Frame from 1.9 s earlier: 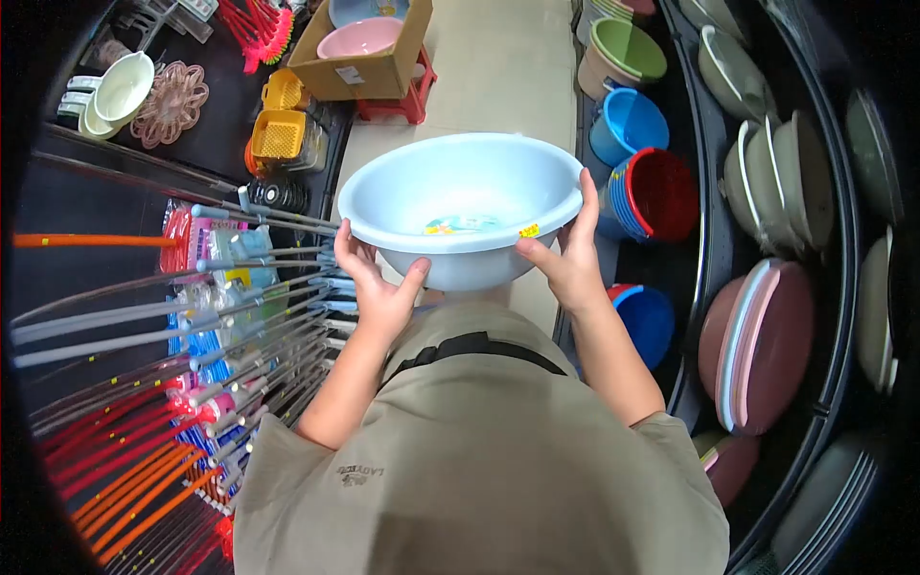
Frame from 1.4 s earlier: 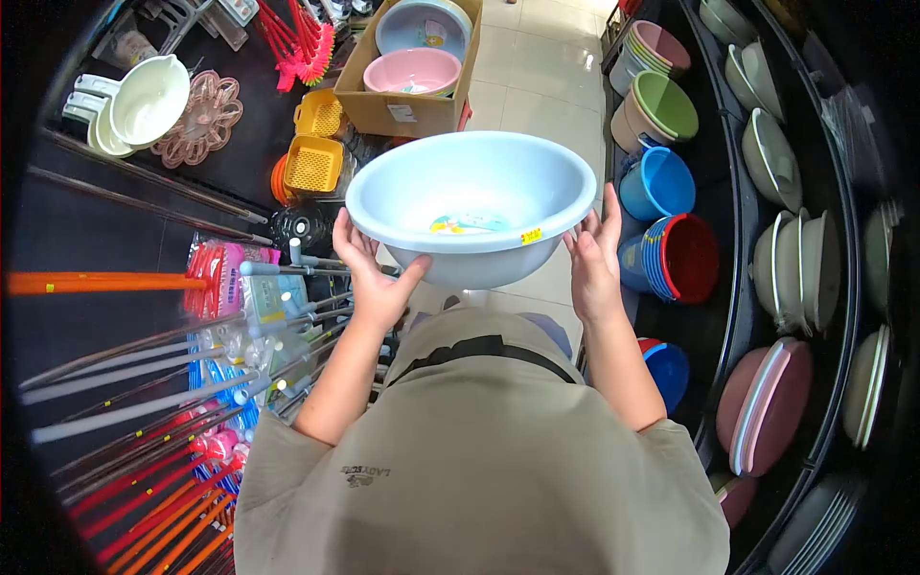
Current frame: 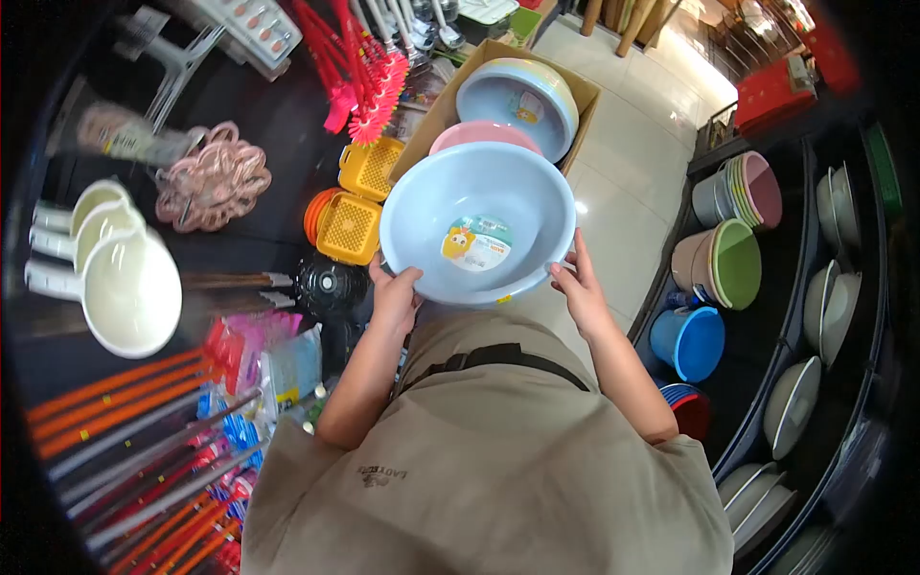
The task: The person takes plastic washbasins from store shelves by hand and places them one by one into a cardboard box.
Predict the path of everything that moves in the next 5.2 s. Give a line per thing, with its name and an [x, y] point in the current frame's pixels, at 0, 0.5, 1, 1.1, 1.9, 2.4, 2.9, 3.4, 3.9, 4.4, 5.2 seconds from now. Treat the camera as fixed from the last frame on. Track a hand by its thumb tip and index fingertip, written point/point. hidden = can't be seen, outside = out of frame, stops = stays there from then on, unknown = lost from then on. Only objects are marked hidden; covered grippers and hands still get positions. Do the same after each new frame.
light blue plastic washbasin: [477, 224] [483, 161] [488, 169] [487, 169] [496, 182] stops
left hand: [419, 270]/[380, 250] [440, 160]/[418, 142] [442, 170]/[420, 154] [445, 173]/[423, 157] [515, 291]/[516, 281] [536, 383]/[546, 376] [545, 441]/[550, 435] [544, 534]/[550, 529] [561, 463]/[559, 460] [561, 492]/[566, 482] [576, 531]/[582, 527]
right hand: [553, 265]/[574, 236] [567, 269]/[582, 278] [529, 373]/[539, 385] [536, 353]/[544, 363] [481, 463]/[484, 464] [425, 472]/[425, 471] [413, 472]/[411, 470] [418, 509]/[418, 507] [448, 544]/[445, 539] [462, 537]/[460, 532] outside

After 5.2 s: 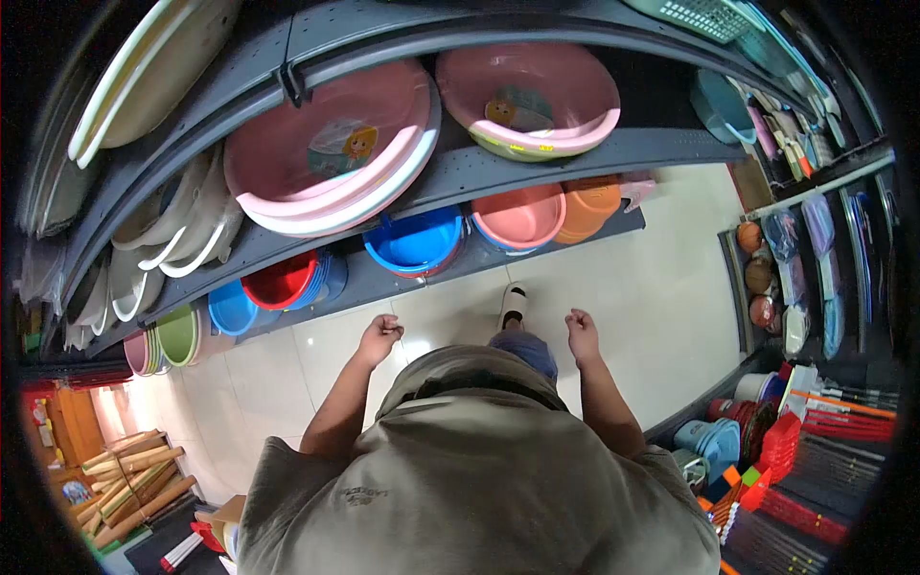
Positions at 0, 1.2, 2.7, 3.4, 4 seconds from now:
pink plastic washbasin: [528, 95] [554, 116] [538, 285] [401, 549] outside
left hand: [399, 332]/[395, 320] [499, 119]/[460, 100] [573, 394]/[424, 434] [436, 571]/outside outside
right hand: [566, 318]/[570, 312] [609, 114]/[611, 91] [682, 197]/[639, 147] [384, 481]/[367, 443] [267, 536]/[256, 510]

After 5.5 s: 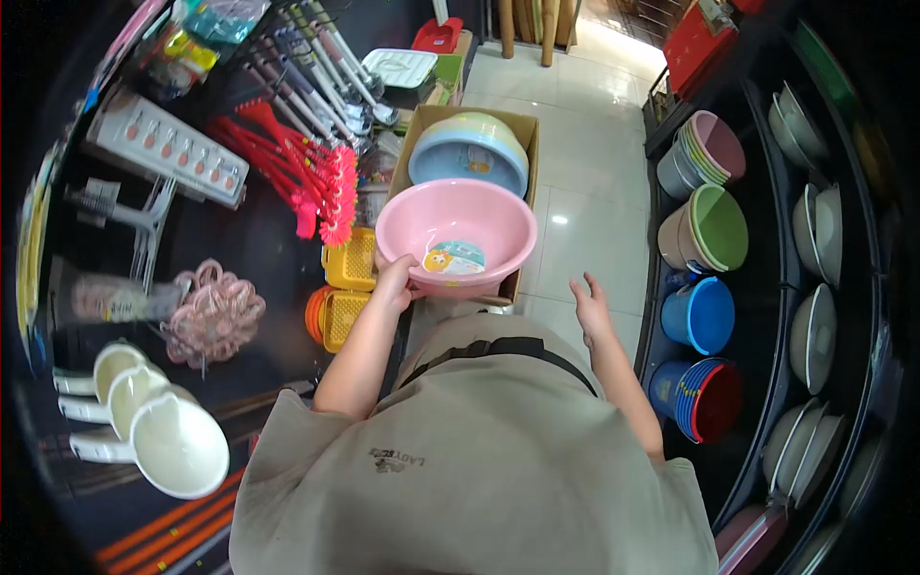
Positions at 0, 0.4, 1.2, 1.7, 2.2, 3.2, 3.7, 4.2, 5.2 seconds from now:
left hand: [417, 263]/[396, 242] [423, 229]/[410, 223] [445, 279]/[437, 272] [513, 383]/[513, 376] [605, 574]/outside [680, 561]/[678, 561] outside outside outside
right hand: [572, 284]/[585, 275] [590, 358]/[601, 360] [580, 407]/[589, 403] [552, 537]/[548, 534] outside outside outside outside outside

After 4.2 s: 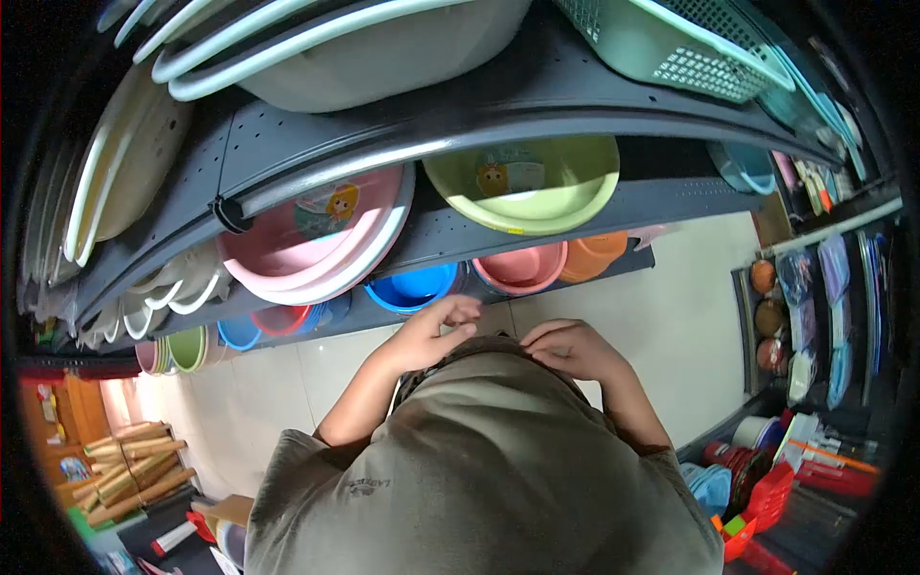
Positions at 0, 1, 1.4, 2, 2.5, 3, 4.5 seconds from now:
light green plastic washbasin: [523, 180] [521, 182] [522, 182] [529, 178] [552, 197] [538, 229] [256, 547]
left hand: [469, 330]/[474, 306] [487, 216]/[466, 188] [474, 206]/[445, 184] [483, 199]/[437, 170] [556, 267]/[435, 183] [540, 336]/[399, 269] outside
right hand: [539, 355]/[531, 343] [596, 193]/[611, 171] [595, 197]/[613, 174] [613, 186]/[619, 162] [671, 196]/[667, 164] [681, 243]/[678, 200] [257, 554]/[237, 515]

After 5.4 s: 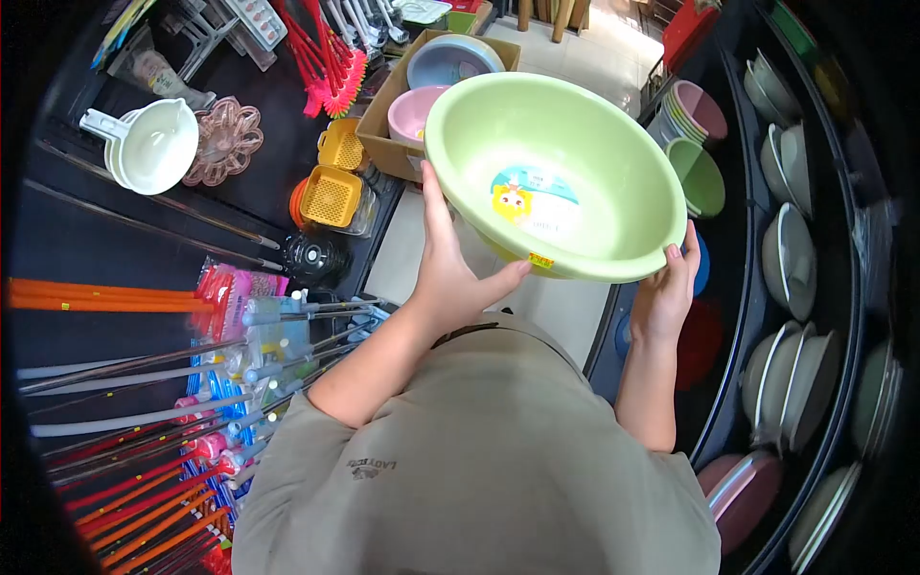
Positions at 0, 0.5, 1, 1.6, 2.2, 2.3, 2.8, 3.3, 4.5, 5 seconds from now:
light green plastic washbasin: [553, 177] [513, 144] [463, 97] [436, 108] [438, 116] stops
left hand: [519, 267]/[426, 168] [480, 178]/[410, 132] [400, 78]/[384, 78] [390, 104]/[377, 96] [393, 131]/[384, 125] [394, 130]/[388, 125] [461, 160]/[461, 158] [526, 269]/[532, 268] [631, 485]/[629, 488] [630, 552]/[632, 553]
right hand: [671, 244]/[681, 222] [603, 147]/[614, 138] [501, 84]/[526, 83] [451, 97]/[472, 98] [461, 136]/[476, 143] [471, 158]/[484, 165] [502, 280]/[511, 286] [459, 410]/[460, 413] [513, 483]/[508, 485] [521, 543]/[519, 538]

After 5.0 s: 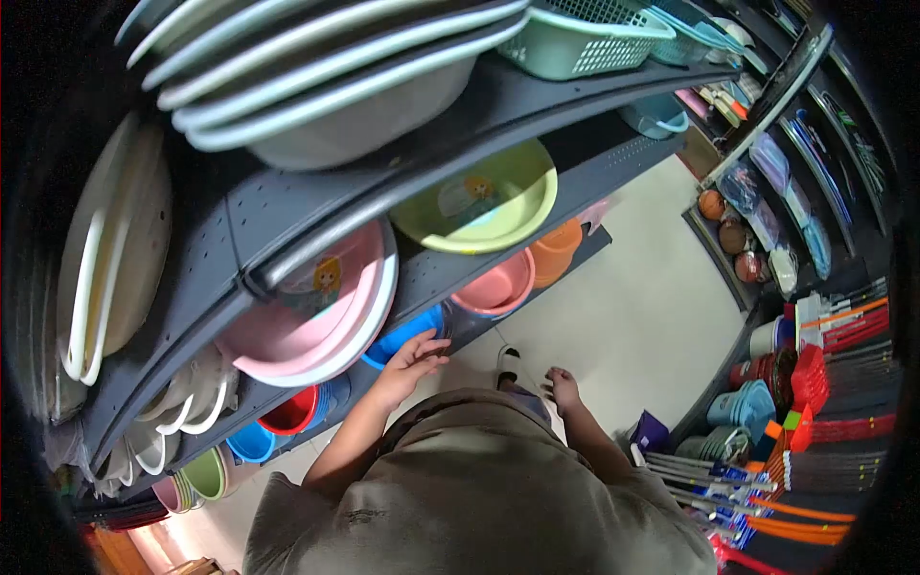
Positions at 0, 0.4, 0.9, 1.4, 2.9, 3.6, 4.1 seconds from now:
light green plastic washbasin: [477, 197] [485, 207] [487, 214] [516, 226] [381, 566] outside outside
left hand: [432, 359]/[434, 331] [451, 243]/[438, 242] [436, 227]/[441, 230] [473, 260]/[470, 255] outside outside outside
right hand: [550, 370]/[548, 369] [558, 261]/[553, 261] [575, 331]/[568, 322] [576, 356]/[571, 354] [471, 482]/[463, 475] [403, 535]/[400, 529] [357, 544]/[357, 539]

